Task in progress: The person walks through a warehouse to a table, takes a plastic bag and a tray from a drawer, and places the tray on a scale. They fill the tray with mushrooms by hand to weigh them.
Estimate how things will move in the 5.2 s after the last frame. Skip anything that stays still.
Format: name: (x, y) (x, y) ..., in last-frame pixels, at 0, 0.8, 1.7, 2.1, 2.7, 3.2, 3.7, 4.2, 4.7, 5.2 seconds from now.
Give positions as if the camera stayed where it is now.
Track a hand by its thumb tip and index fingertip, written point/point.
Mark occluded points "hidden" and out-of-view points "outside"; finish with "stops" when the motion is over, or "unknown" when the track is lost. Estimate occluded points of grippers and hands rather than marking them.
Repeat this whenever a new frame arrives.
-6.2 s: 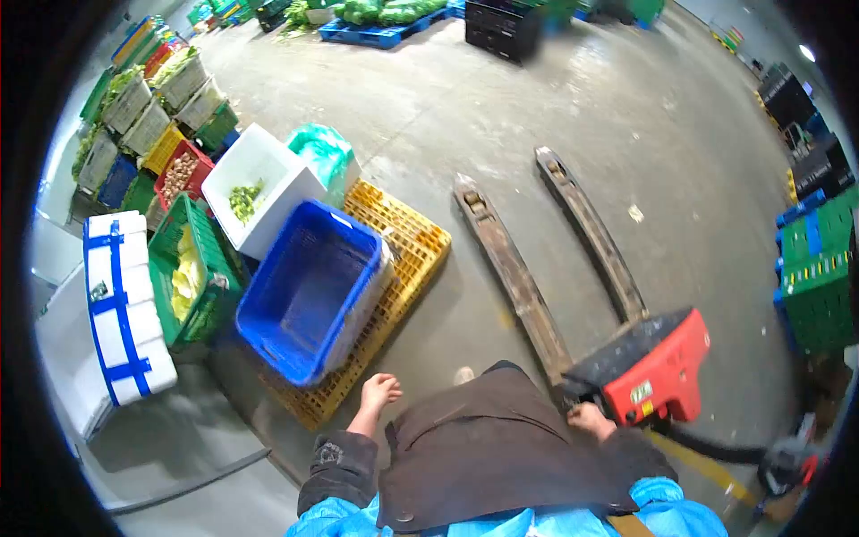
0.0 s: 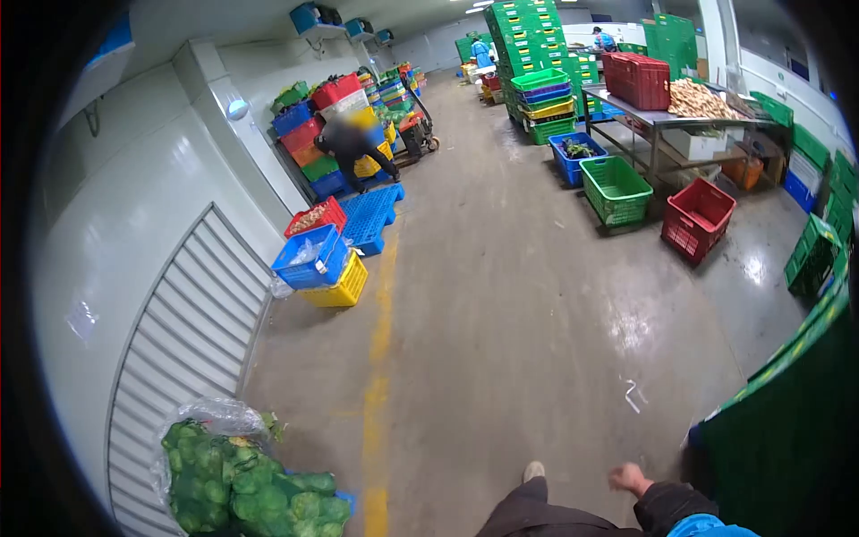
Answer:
white foam box: hidden hidden hidden hidden hidden hidden hidden hidden (656, 70) (671, 82)
left hand: outside/(461, 535) (453, 325)/(455, 324) (479, 172)/(481, 174) (480, 160)/(479, 163) (500, 115)/(500, 117) (516, 99)/(516, 100) (555, 79)/(556, 80) (589, 77)/(590, 77) (617, 76)/(618, 78) (630, 80)/(630, 81)
right hand: (610, 479)/(609, 480) (553, 248)/(552, 249) (551, 194)/(552, 197) (544, 128)/(545, 130) (561, 142)/(562, 144) (553, 97)/(554, 98) (562, 102)/(564, 104) (610, 84)/(613, 85) (643, 77)/(647, 76) (670, 90)/(675, 89)

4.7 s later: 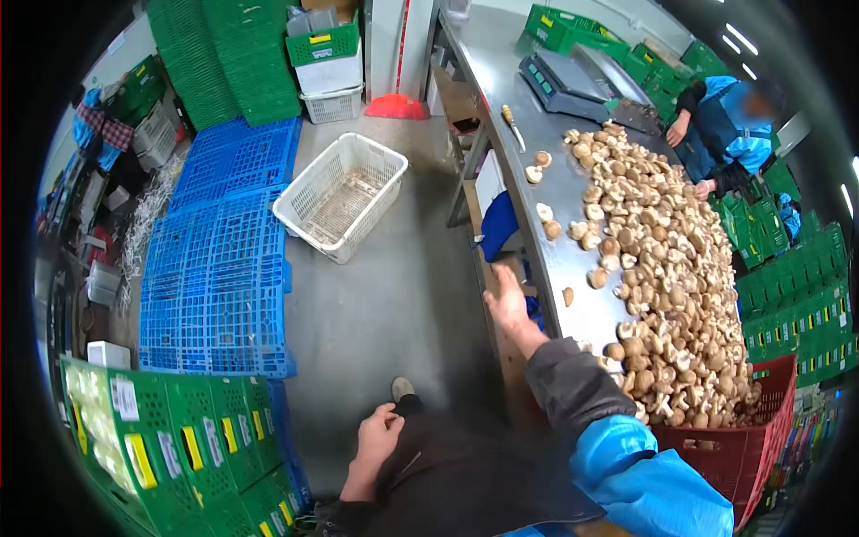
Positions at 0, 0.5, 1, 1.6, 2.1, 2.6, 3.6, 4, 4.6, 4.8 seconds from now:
white foam box: (490, 181) (480, 156) (483, 166) (479, 158) (478, 160) (475, 140) (480, 116) (491, 128) (472, 118) (466, 114)
short stack of clear plastic trays: hidden hidden hidden hidden (475, 171) (475, 171) (475, 157) (475, 97) (483, 65) (526, 75)
left hand: (401, 421)/(391, 408) (344, 304)/(338, 300) (359, 231)/(359, 235) (349, 207)/(351, 209) (408, 194)/(411, 196) (449, 161)/(451, 154) (466, 112)/(464, 116) (477, 83)/(474, 87) (468, 46)/(477, 54) (499, 49)/(499, 53)
right hand: (487, 292)/(496, 266) (485, 190)/(501, 175) (496, 199)/(510, 193) (485, 197)/(496, 195) (450, 202)/(453, 195) (458, 172)/(476, 168) (481, 191)/(478, 192) (475, 158)/(487, 177) (479, 128)/(463, 121) (537, 110)/(528, 108)

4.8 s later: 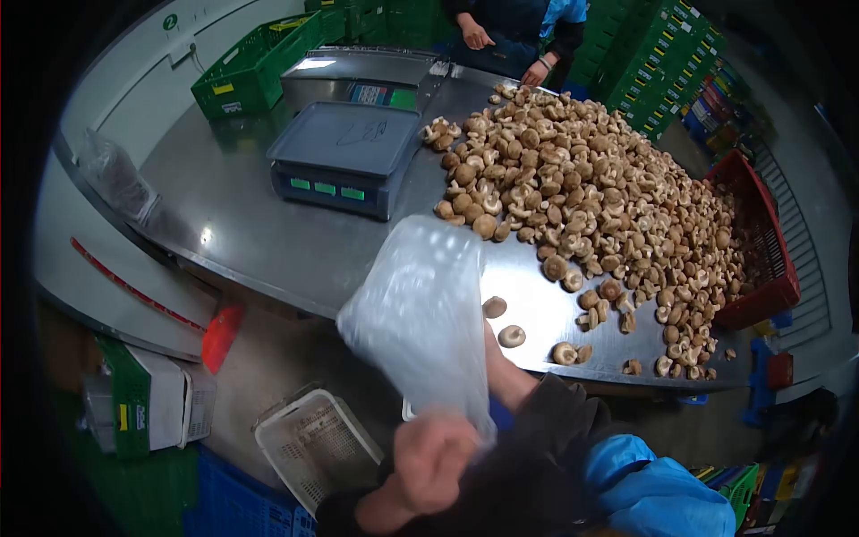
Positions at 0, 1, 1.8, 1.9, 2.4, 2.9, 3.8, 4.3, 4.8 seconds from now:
white foam box: (409, 408) (435, 383) (450, 388) (452, 387) (458, 381) (495, 396) stops
short stack of clear plastic trays: (419, 302) (429, 205) stops
tall stack of clear plastic trays: hidden (443, 375) (447, 380) (453, 385) (446, 425) (462, 464) (575, 426) (658, 415) (616, 452)
clear plastic bag: hidden (443, 375) (448, 382) (450, 390) (449, 443) (448, 489) (578, 432) (655, 431) (728, 455)
left hand: (458, 433)/(469, 436) (448, 413)/(420, 400) (446, 389)/(449, 405) (435, 402)/(440, 417) (460, 525)/(466, 492) outside (582, 403)/(588, 384) (607, 392)/(616, 384) (591, 416)/(610, 415)
right hand: (462, 300)/(433, 298) (450, 408)/(449, 398) (489, 398)/(491, 387) (490, 400)/(491, 390) (453, 413)/(435, 421) (479, 442)/(449, 439) (670, 399)/(692, 353) (719, 427)/(725, 408) unknown

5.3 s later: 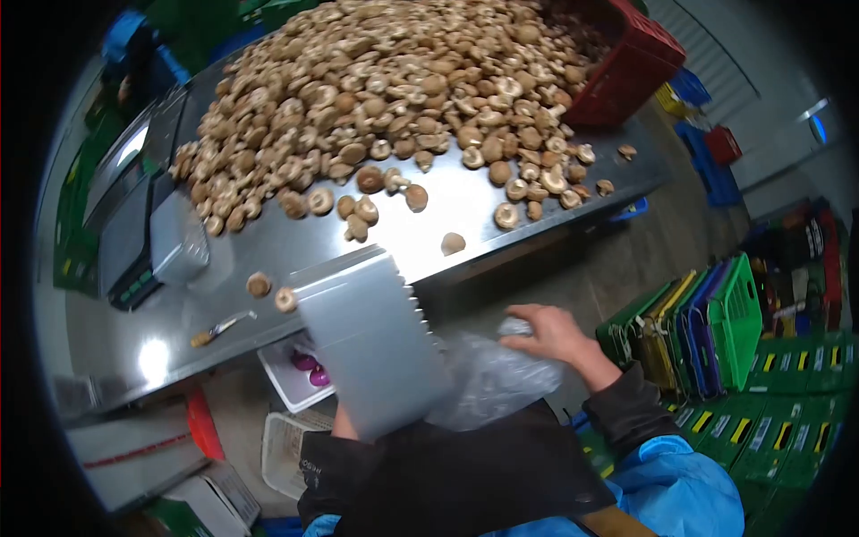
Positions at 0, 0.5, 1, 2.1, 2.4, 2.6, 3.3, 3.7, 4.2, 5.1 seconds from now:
tall stack of clear plastic trays: (369, 342) (457, 286) (479, 200) (431, 201) stops
clear plastic bag: (494, 376) (515, 312) (535, 241) (510, 264) (469, 257) (436, 321) (406, 464) (391, 494) (406, 466) (377, 391)
knife with wooden handle: (220, 329) (220, 329) (220, 329) (220, 329) (220, 329) (220, 329) (213, 330) (173, 307) (423, 345) hidden
left hand: (357, 332)/(378, 305) (412, 257)/(417, 240) (446, 225)/(468, 206) (398, 243)/(396, 224) (463, 286)/(429, 235) (477, 315)/(462, 288) (398, 469)/(394, 466) (390, 500)/(381, 490) (394, 461)/(398, 465) (375, 393)/(341, 385)
right hand: (508, 343)/(514, 309) (511, 285)/(474, 287) (494, 179)/(500, 193) (446, 205)/(470, 184) (461, 210)/(456, 240) (371, 243)/(363, 257) (202, 344)/(194, 332) (177, 350)/(170, 337) (415, 360)/(398, 353) (361, 343)/(346, 343)

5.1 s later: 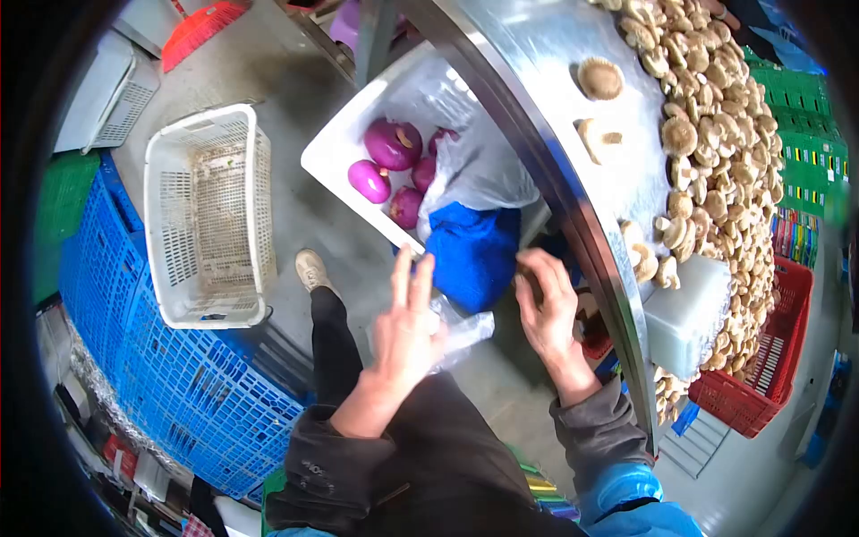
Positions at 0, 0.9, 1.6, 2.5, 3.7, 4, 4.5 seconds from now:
white foam box: (416, 158) (393, 146) (399, 151) (433, 179) (434, 160) (416, 144) (394, 134)
clear plastic bag: (450, 333) (384, 309) (408, 299) (446, 324) (374, 277) (390, 249) (359, 214)
bagged stack of clear trays: (472, 154) (422, 131) (429, 137) (778, 393) (725, 378) stops
left hand: (431, 321)/(425, 260) (427, 305)/(441, 262) (444, 301)/(455, 266) (448, 303)/(456, 268) (355, 224)/(319, 209) (373, 199)/(358, 191) (366, 189)/(340, 187)
right hand: (523, 278)/(523, 259) (457, 156)/(463, 160) (482, 197)/(469, 219) (812, 449)/(815, 431) (484, 273)/(500, 280) (486, 274)/(467, 273) (470, 287)/(444, 293)

